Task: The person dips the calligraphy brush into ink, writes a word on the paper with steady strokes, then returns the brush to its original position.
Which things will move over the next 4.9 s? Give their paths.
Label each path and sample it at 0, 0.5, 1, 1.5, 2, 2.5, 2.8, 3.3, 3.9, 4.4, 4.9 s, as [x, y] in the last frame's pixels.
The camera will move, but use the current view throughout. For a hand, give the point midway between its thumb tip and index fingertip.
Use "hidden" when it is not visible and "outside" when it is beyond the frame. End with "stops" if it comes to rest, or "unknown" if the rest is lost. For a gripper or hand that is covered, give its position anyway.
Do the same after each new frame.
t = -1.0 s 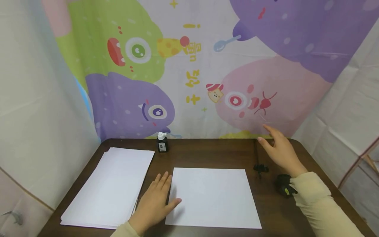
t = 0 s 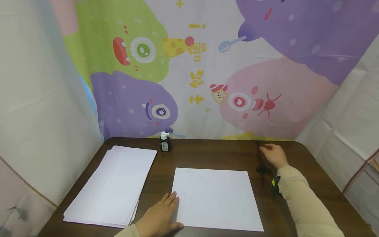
dark calligraphy brush: [261, 161] [261, 161] [261, 161] [260, 161] [260, 160] [262, 155] [265, 149] [268, 143] [272, 137] [286, 137] [307, 142]
right hand: [257, 144] [258, 150] [258, 153] [256, 154] [256, 153] [258, 148] [260, 144] [262, 138] [265, 135] [279, 136] [298, 140]

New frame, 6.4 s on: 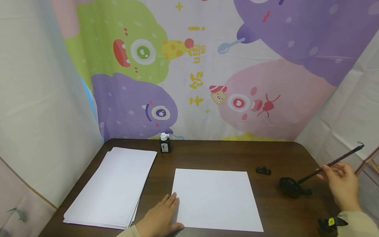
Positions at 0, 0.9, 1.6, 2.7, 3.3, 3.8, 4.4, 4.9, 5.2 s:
dark calligraphy brush: [327, 166] [321, 163] [320, 163] [321, 150] [296, 139] [268, 134] [238, 136] [216, 143] [209, 145]
right hand: [317, 162] [311, 161] [312, 160] [309, 148] [287, 136] [261, 133] [232, 137] [211, 142] [204, 145]

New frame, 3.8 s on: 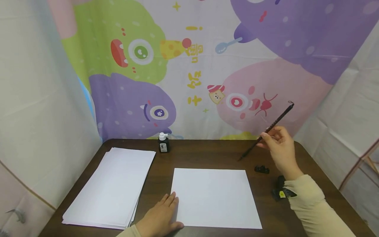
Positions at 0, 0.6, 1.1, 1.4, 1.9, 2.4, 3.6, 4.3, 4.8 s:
dark calligraphy brush: [266, 132] [236, 135] [214, 142] [208, 144] [199, 149] [193, 154] [186, 158] [185, 161] [183, 164]
right hand: [259, 132] [230, 136] [210, 141] [203, 144] [195, 148] [189, 153] [184, 156] [182, 159] [181, 162]

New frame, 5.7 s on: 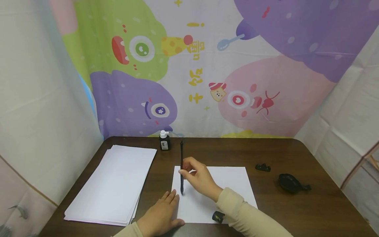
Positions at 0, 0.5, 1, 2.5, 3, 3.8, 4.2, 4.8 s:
dark calligraphy brush: [182, 168] [185, 165] [190, 155] [191, 155] [191, 157] [193, 161] [195, 164] [197, 166]
right hand: [179, 166] [181, 162] [186, 153] [187, 154] [188, 157] [189, 160] [191, 163] [193, 164]

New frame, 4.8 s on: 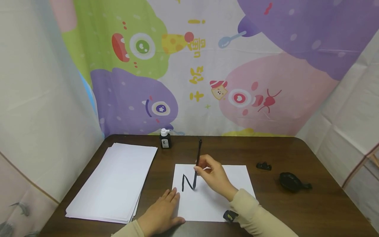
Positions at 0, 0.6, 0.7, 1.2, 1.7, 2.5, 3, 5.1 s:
dark calligraphy brush: [197, 165] [197, 161] [197, 161] [196, 160] [197, 157] [196, 153] [195, 151] [200, 154]
right hand: [194, 163] [194, 159] [193, 159] [192, 158] [193, 156] [193, 152] [193, 149] [196, 154]

